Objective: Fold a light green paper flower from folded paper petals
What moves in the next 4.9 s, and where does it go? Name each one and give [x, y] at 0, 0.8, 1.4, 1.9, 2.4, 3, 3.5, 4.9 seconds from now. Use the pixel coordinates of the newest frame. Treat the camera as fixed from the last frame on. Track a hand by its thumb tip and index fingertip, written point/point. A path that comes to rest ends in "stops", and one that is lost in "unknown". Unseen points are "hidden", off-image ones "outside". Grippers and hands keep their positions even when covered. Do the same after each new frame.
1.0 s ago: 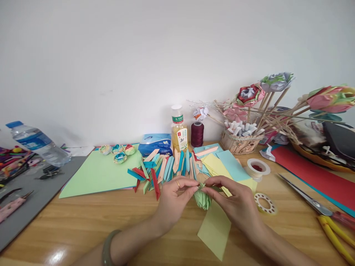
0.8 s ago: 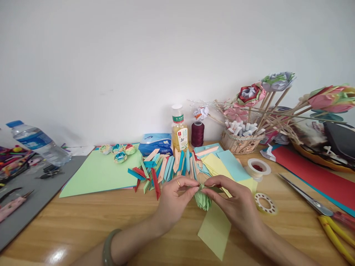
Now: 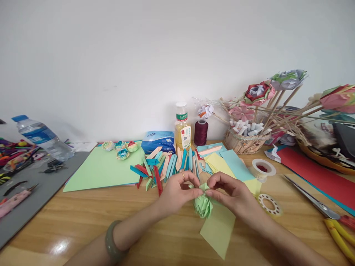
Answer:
light green paper flower: [204, 203] [202, 205] [202, 204] [205, 204] [203, 182] [205, 183] [207, 180] [204, 192]
left hand: [204, 192]/[199, 187] [202, 191]/[198, 191] [202, 193]/[198, 191] [198, 180]/[201, 177] [197, 188]/[202, 193] [195, 185]/[195, 188] [193, 187]/[194, 189] [191, 179]/[194, 181]
right hand: [205, 189]/[211, 191] [203, 192]/[204, 194] [203, 192]/[205, 195] [207, 188]/[206, 194] [208, 188]/[211, 192] [212, 179]/[218, 189] [219, 180]/[226, 189] [211, 192]/[208, 189]

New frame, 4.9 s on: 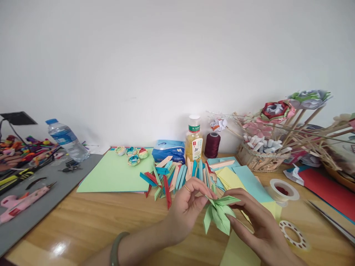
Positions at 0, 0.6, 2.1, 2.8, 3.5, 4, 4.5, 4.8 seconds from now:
light green paper flower: [219, 211] [218, 212] [213, 215] [214, 216] [215, 210] [217, 221] [215, 217] [220, 222]
left hand: [206, 195]/[209, 198] [209, 198]/[213, 202] [217, 210]/[213, 206] [216, 206]/[208, 206] [218, 209]/[209, 211] [221, 213]/[214, 215] [222, 214]/[214, 212] [224, 219]/[215, 212]
right hand: [226, 212]/[223, 208] [226, 210]/[219, 205] [226, 211]/[215, 204] [225, 213]/[214, 201] [225, 209]/[219, 209] [223, 211]/[221, 211] [223, 209]/[222, 215] [225, 208]/[222, 214]

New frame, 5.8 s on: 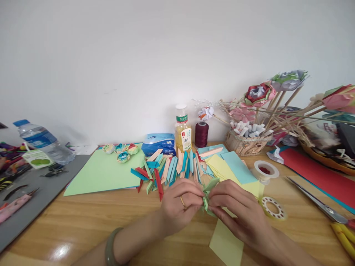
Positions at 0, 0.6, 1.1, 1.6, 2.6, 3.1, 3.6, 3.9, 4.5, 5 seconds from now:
light green paper flower: [207, 197] [209, 196] [210, 201] [210, 212] [209, 208] [202, 186] [201, 182] [200, 186] [201, 186] [204, 202]
left hand: [201, 198]/[205, 208] [201, 197]/[207, 205] [205, 196]/[207, 202] [211, 202]/[202, 196] [205, 187]/[204, 181] [199, 188]/[199, 190] [195, 182]/[192, 187] [194, 180]/[191, 185] [194, 176]/[187, 182] [203, 187]/[201, 184]
right hand: [211, 203]/[209, 205] [213, 201]/[206, 197] [213, 201]/[216, 208] [206, 198]/[213, 198] [216, 194]/[215, 200] [208, 189]/[212, 196] [205, 188]/[213, 199] [206, 188]/[216, 200] [215, 186]/[222, 199] [207, 187]/[206, 190]

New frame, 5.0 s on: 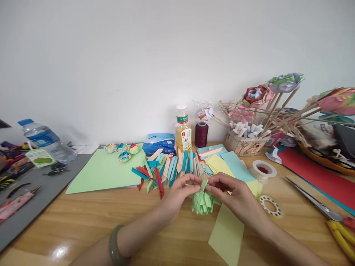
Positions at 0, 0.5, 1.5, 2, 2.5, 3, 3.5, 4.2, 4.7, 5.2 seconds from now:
light green paper flower: [203, 199] [210, 208] [203, 197] [204, 196] [204, 199] [208, 206] [206, 208] [203, 208] [202, 193] [202, 185]
left hand: [202, 185]/[201, 183] [206, 193]/[205, 193] [202, 191]/[203, 186] [201, 190]/[202, 191] [203, 193]/[203, 193] [205, 193]/[199, 191] [207, 195]/[199, 190] [200, 194]/[198, 192] [198, 183]/[195, 182] [197, 189]/[196, 192]
right hand: [206, 186]/[205, 189] [211, 184]/[207, 185] [212, 192]/[202, 186] [212, 192]/[210, 196] [213, 196]/[208, 200] [206, 188]/[207, 193] [204, 191]/[203, 192] [206, 194]/[207, 199] [213, 186]/[210, 184] [206, 183]/[211, 190]

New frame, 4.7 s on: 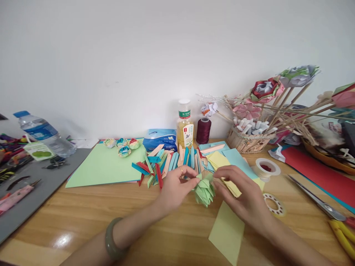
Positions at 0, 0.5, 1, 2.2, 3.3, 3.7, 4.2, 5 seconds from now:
light green paper flower: [204, 190] [205, 182] [205, 181] [206, 185] [206, 192] [203, 191] [205, 197] [208, 196]
left hand: [201, 180]/[197, 179] [199, 186]/[199, 189] [199, 187]/[201, 193] [203, 188]/[203, 191] [207, 194]/[203, 196] [198, 178]/[191, 181] [205, 186]/[200, 181] [208, 191]/[207, 191]
right hand: [216, 183]/[213, 181] [209, 180]/[214, 188] [210, 181]/[212, 189] [217, 190]/[208, 185] [211, 192]/[206, 189] [215, 186]/[212, 190] [209, 186]/[203, 179] [214, 186]/[217, 192]

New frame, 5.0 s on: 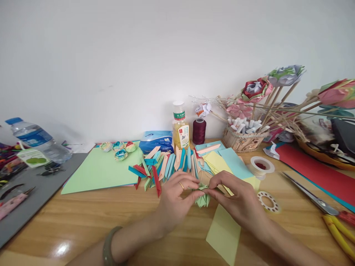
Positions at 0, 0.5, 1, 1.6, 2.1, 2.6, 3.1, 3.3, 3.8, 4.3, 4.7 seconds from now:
light green paper flower: [202, 197] [205, 208] [204, 206] [203, 206] [202, 205] [202, 208] [201, 211] [201, 212] [201, 212] [202, 208] [201, 191]
left hand: [203, 191]/[202, 191] [202, 194]/[199, 193] [202, 192]/[196, 190] [201, 188]/[195, 187] [197, 191]/[197, 189] [200, 196]/[195, 192] [198, 199]/[197, 193] [197, 199]/[197, 193] [196, 199]/[197, 192] [199, 188]/[201, 190] [197, 183]/[194, 184]
right hand: [208, 186]/[212, 192] [203, 193]/[210, 189] [201, 194]/[209, 191] [205, 188]/[204, 190] [202, 192]/[203, 198] [205, 195]/[208, 202] [206, 197]/[207, 203] [204, 196]/[206, 203] [201, 195]/[205, 200] [208, 191]/[208, 197] [212, 185]/[210, 185]

